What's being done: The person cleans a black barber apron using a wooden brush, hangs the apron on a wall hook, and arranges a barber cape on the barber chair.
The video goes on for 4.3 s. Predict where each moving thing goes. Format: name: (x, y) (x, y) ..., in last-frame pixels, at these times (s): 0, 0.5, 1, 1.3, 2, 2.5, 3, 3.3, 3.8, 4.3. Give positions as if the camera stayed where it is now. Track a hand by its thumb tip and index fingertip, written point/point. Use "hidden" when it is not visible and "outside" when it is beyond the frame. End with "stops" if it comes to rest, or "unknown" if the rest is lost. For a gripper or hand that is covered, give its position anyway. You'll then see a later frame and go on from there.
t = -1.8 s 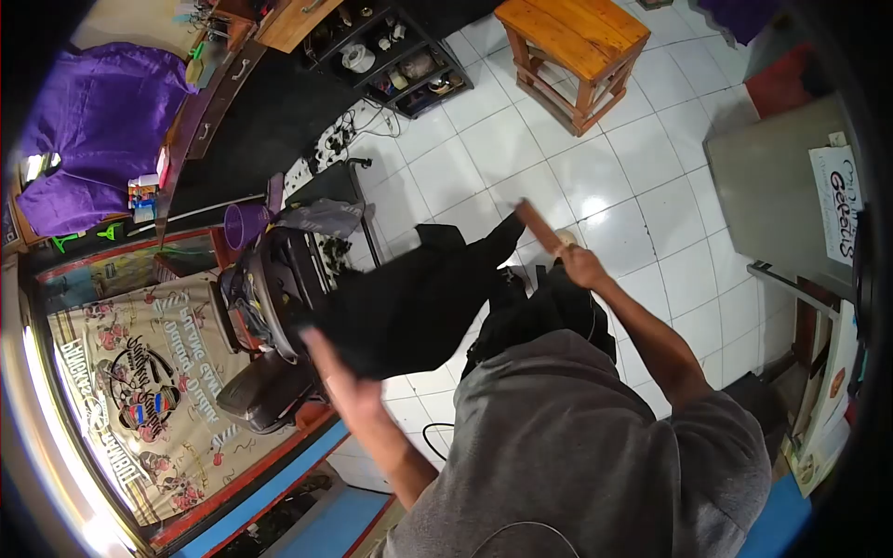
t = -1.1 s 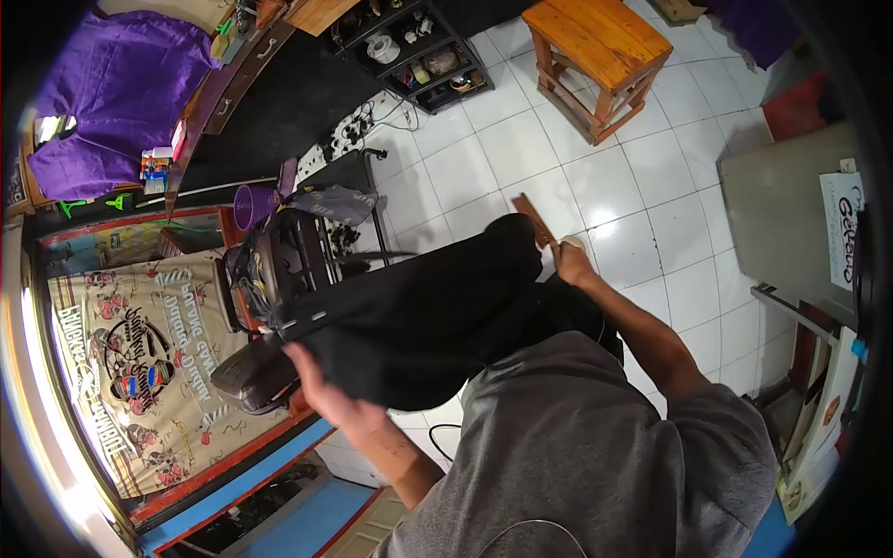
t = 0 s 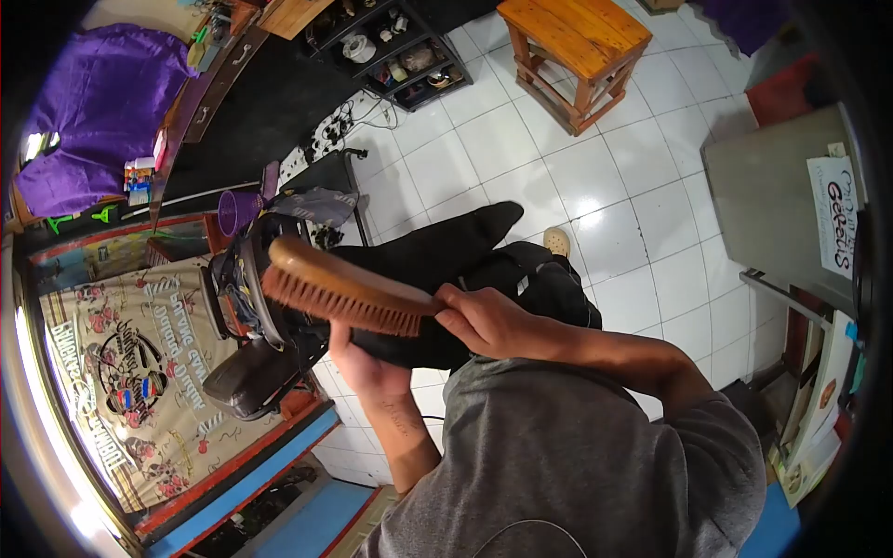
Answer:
black barber apron: (419, 265) (325, 333) (285, 351) (311, 335) (269, 364) (233, 425) (320, 392) (274, 402) (286, 390) (280, 377)
wooden brush: (352, 287) (514, 218) (423, 276) (426, 229) (419, 229) (416, 261) (325, 300) (459, 238) (310, 327) (371, 267)
left hand: (326, 310)/(353, 282) (236, 374)/(250, 345) (211, 387)/(219, 338) (246, 373)/(262, 332) (225, 372)/(243, 334) (195, 441)/(196, 396) (274, 373)/(303, 372) (226, 462)/(221, 423) (232, 408)/(236, 365) (225, 424)/(224, 387)
right hand: (444, 313)/(451, 303) (538, 241)/(540, 249) (469, 278)/(476, 273) (471, 260)/(481, 273) (461, 252)/(476, 264) (453, 270)/(462, 267) (379, 322)/(386, 324) (485, 244)/(503, 253) (375, 336)/(393, 340) (418, 286)/(438, 303)

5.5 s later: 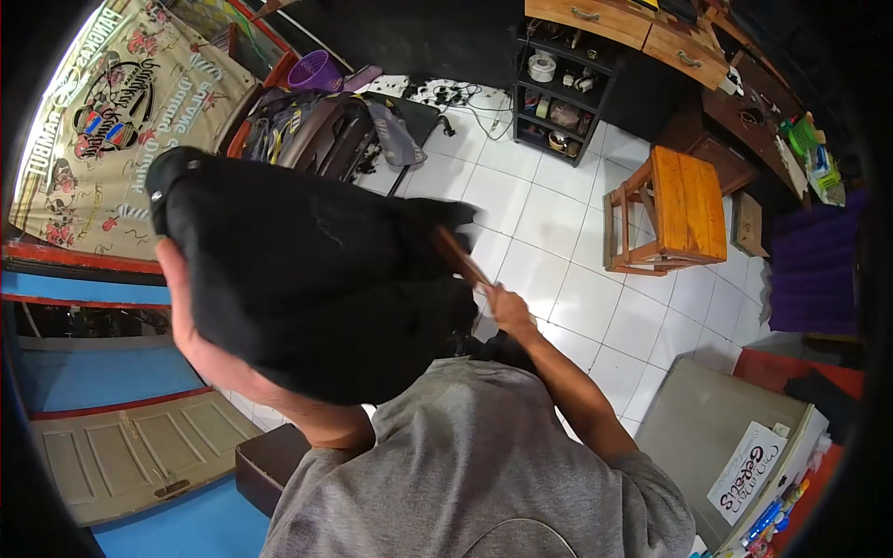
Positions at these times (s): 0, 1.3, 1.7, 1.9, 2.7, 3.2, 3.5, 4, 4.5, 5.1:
black barber apron: (314, 279) (391, 251) (365, 275) (388, 262) (379, 271) (354, 271) (373, 268) (339, 239) (408, 212) (291, 181)
wooden brush: (463, 261) (445, 183) (506, 293) (496, 266) (508, 258) (478, 275) (493, 255) (468, 268) (351, 225) (369, 168)
left hand: (174, 247)/(215, 189) (316, 217)/(346, 196) (233, 249)/(258, 209) (280, 203)/(310, 180) (254, 230)/(290, 199) (217, 252)/(247, 198) (246, 229)/(279, 196) (203, 201)/(248, 159) (258, 183)/(297, 160) (234, 166)/(257, 144)
right hand: (491, 293)/(494, 293) (476, 254)/(472, 273) (513, 301)/(520, 316) (511, 292)/(510, 314) (520, 290)/(514, 311) (498, 305)/(501, 313) (511, 290)/(505, 305) (492, 297)/(497, 310) (428, 280)/(432, 291) (398, 213)/(404, 236)

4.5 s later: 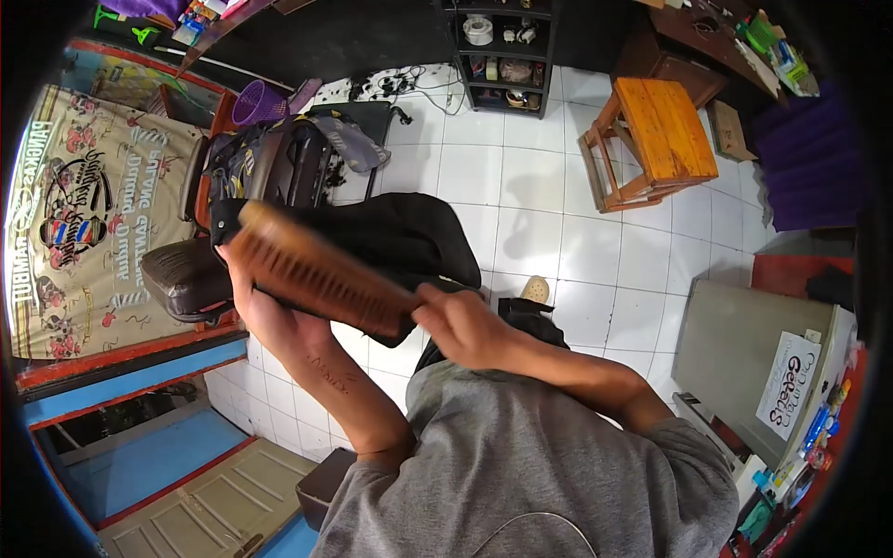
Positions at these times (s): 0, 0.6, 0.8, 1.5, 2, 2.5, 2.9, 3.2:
black barber apron: (377, 244) (252, 244) (235, 229) (291, 83) (278, 62) (249, 67) (230, 40) (204, 23)
wooden brush: (324, 273) (328, 197) (265, 206) (261, 101) (354, 51) (410, 103) (252, 36) (348, 91)
left hand: (215, 268)/(244, 231) (193, 247)/(207, 217) (185, 230)/(201, 199) (198, 102)/(213, 86) (195, 75)/(207, 59) (175, 79)/(177, 72) (195, 33)/(197, 22) (150, 20)/(157, 10)
right hand: (420, 307)/(428, 313) (371, 236)/(385, 256) (308, 246)/(320, 250) (309, 107)/(316, 114) (376, 65)/(377, 83) (421, 108)/(424, 109) (279, 49)/(285, 58) (373, 91)/(380, 92)

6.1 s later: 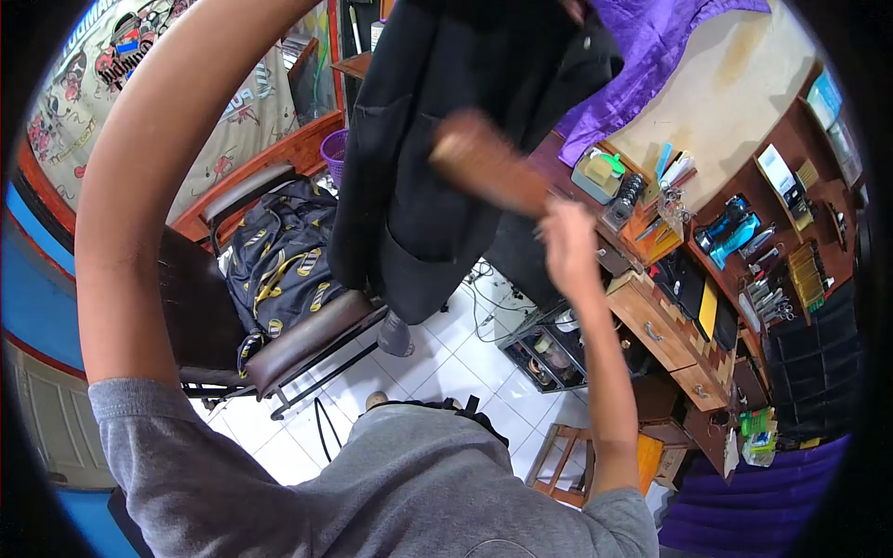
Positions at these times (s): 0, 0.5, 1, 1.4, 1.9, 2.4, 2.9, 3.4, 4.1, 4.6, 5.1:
black barber apron: (433, 133) (426, 139) (451, 191) (473, 238) (515, 287) (555, 272) (555, 244) (535, 287) (507, 339) (486, 388) (422, 412)
wooden brush: (491, 167) (425, 252) (574, 229) (663, 219) (502, 351) (456, 309) (491, 242) (481, 326) (545, 218) (557, 145) (546, 169)
left hand: (572, 16)/outside outside unknown
right hand: (571, 209)/(569, 194) (517, 280)/(518, 262) unknown

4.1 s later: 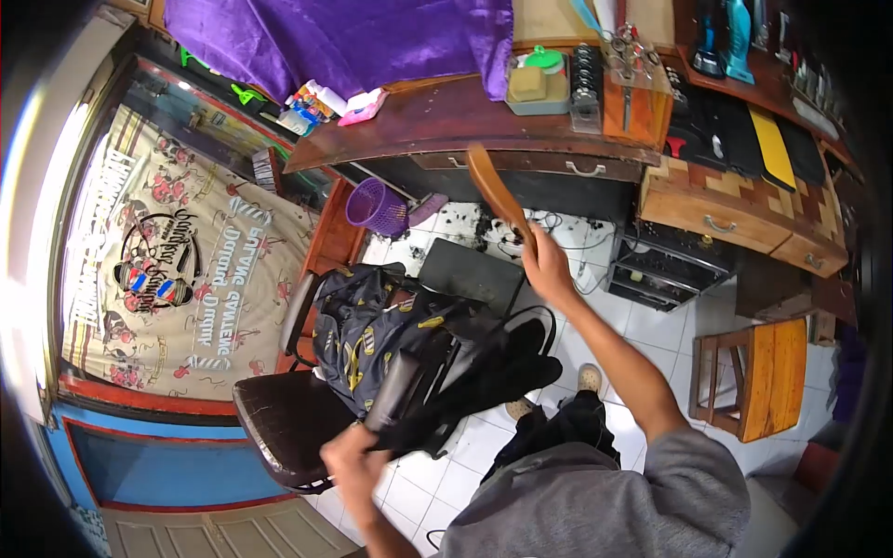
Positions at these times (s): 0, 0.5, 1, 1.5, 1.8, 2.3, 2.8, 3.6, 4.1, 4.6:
black barber apron: (467, 391) (495, 426) (471, 450) (455, 540) outside (508, 556) (558, 473) (593, 492) outside (551, 492)
wooden brush: (498, 193) (459, 103) (467, 124) stops
left hand: (381, 443)/(364, 446) (447, 417)/(463, 436) (447, 481)/(461, 490) (428, 537)/(425, 537) outside/(401, 551) (477, 520)/(468, 505) (500, 526)/(503, 521) (516, 536)/(524, 531) (486, 543)/(497, 533) (504, 514)/(502, 510)
right hand: (527, 246)/(530, 232) (476, 122)/(482, 103) (486, 479)/(483, 457) (498, 552)/(489, 541) outside outside/(575, 551) (581, 542)/(578, 535) (600, 544)/(596, 532) outside (576, 548)/(574, 536)

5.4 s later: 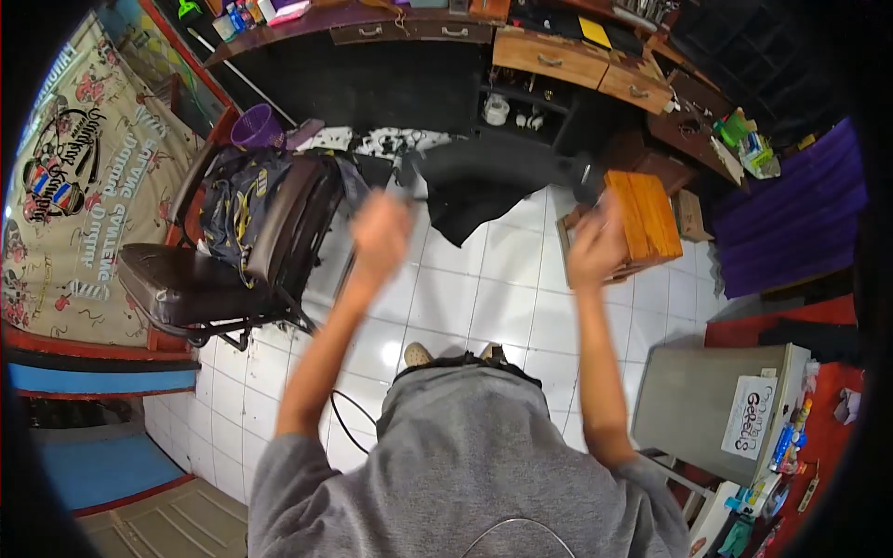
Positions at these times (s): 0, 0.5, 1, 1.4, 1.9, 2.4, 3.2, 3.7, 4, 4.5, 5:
black barber apron: (481, 181) (467, 308) (500, 211) (467, 359) (588, 257) (719, 267) (793, 233) (839, 281) (856, 300) hidden hidden
left hand: (400, 225)/(401, 228) (403, 251)/(402, 251) (428, 312)/(424, 311) (419, 342)/(416, 353) (591, 305)/(605, 219) (737, 253)/(732, 193) (810, 226)/(810, 224) (850, 268)/(850, 281) unknown
right hand: (583, 233)/(587, 218) (545, 270)/(544, 269) (538, 320)/(541, 317) (528, 347)/(528, 356) (686, 313)/(650, 241) (727, 270)/(742, 255) (816, 244)/(812, 251) (845, 284)/(852, 276) unknown

